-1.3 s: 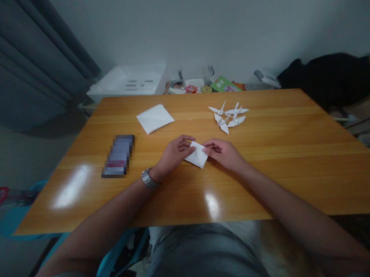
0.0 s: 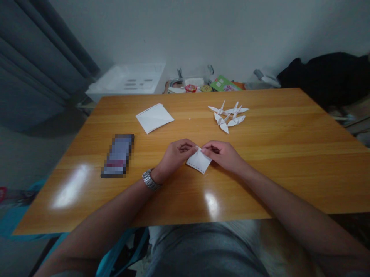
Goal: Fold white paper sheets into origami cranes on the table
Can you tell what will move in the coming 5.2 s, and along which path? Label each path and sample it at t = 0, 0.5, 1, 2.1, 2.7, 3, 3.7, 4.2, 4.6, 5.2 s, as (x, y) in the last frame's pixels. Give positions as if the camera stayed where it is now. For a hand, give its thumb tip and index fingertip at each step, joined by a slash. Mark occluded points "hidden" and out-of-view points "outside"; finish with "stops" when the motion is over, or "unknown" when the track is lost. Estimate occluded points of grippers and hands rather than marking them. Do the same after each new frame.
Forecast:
small folded white paper: (199, 160) (200, 164) (199, 162) (197, 155) (198, 152) (200, 157) (203, 157) (201, 151) stops
left hand: (200, 149)/(197, 151) (201, 151)/(198, 153) (200, 148)/(198, 151) (197, 145)/(194, 147) (195, 144)/(192, 147) (197, 149)/(195, 152) (197, 149)/(195, 153) (194, 146)/(193, 150) (197, 155)/(201, 149) (200, 164)/(205, 152)
right hand: (202, 151)/(202, 153) (202, 152)/(202, 155) (202, 151)/(202, 154) (204, 150)/(203, 155) (205, 147)/(204, 153) (205, 149)/(204, 154) (207, 145)/(206, 150) (206, 147)/(204, 142) (207, 145)/(204, 143) (208, 144)/(204, 143)

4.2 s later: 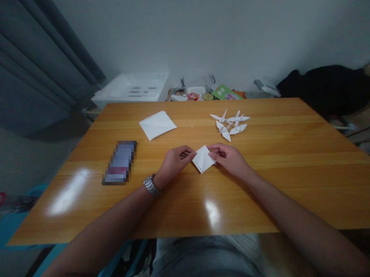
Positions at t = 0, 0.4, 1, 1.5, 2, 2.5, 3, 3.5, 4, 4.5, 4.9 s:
small folded white paper: (203, 158) (205, 158) (206, 158) (204, 156) (204, 155) (202, 153) (201, 152) (201, 152) (201, 152) (200, 153) (197, 154)
left hand: (197, 154)/(195, 157) (199, 162)/(204, 156) (202, 172)/(208, 159) (203, 170)/(206, 155) (204, 171)/(206, 155) (203, 166)/(204, 153) (203, 166)/(203, 152) (203, 170)/(204, 159) (202, 170)/(205, 159) (201, 167)/(204, 154) (199, 164)/(197, 151)
right hand: (209, 154)/(206, 149) (210, 152)/(207, 150) (210, 151)/(206, 150) (207, 160)/(203, 149) (211, 154)/(207, 148) (209, 157)/(204, 148) (209, 161)/(203, 153) (210, 160)/(203, 152) (212, 159)/(205, 152) (211, 160)/(205, 156) (206, 172)/(200, 164)

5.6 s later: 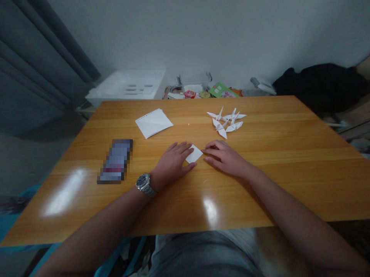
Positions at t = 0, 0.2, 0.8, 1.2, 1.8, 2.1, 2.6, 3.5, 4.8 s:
small folded white paper: (193, 154) (192, 153) (192, 153) (192, 154) (192, 156) (193, 156) (196, 156) (200, 158) (203, 159)
left hand: (195, 164)/(195, 150) (193, 163)/(194, 150) (194, 163)/(194, 149) (194, 163)/(194, 150) (194, 162)/(196, 151) (194, 160)/(196, 151) (195, 162)/(199, 153) (196, 169)/(202, 158) (200, 179)/(205, 170)

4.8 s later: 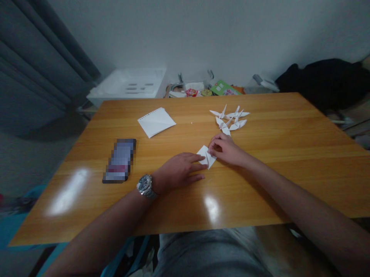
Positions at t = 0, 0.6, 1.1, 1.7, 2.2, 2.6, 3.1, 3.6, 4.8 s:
left hand: (204, 178)/(208, 168) (204, 178)/(211, 166) (204, 177)/(211, 167) (201, 173)/(210, 166) (198, 176)/(211, 170) (196, 179)/(210, 172) (197, 179)/(211, 170) stops

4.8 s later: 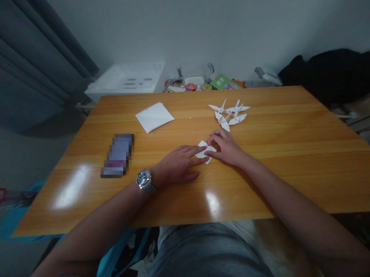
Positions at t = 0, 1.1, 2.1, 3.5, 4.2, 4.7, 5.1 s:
left hand: (197, 173)/(209, 161) (198, 172)/(208, 160) (199, 174)/(209, 163) (199, 176)/(210, 165) (198, 176)/(212, 167) (197, 165)/(205, 154) (194, 160)/(202, 151)
right hand: (206, 152)/(209, 145) (209, 145)/(210, 143) (206, 156)/(210, 145) (211, 144)/(211, 144) (210, 144)/(211, 145) (211, 143)/(209, 143) (208, 149)/(204, 146)

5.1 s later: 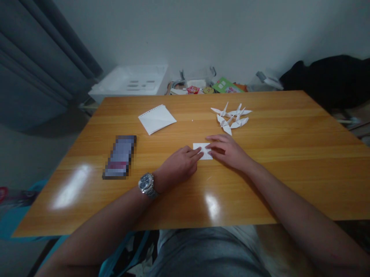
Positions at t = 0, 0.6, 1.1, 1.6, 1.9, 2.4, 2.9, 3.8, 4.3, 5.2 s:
left hand: (196, 163)/(204, 154) (197, 162)/(201, 151) (198, 162)/(201, 151) (200, 162)/(200, 152) (200, 160)/(200, 153) (202, 162)/(199, 155) (198, 153)/(197, 155) (201, 158)/(203, 153) (205, 166)/(206, 156) (207, 168)/(205, 157)
right hand: (210, 151)/(206, 149) (209, 152)/(204, 151) (209, 153)/(204, 151) (208, 154)/(203, 152) (207, 159)/(203, 156) (206, 156)/(205, 159) (207, 155)/(204, 154) (209, 151)/(206, 152) (212, 148)/(207, 148) (216, 161)/(209, 149)

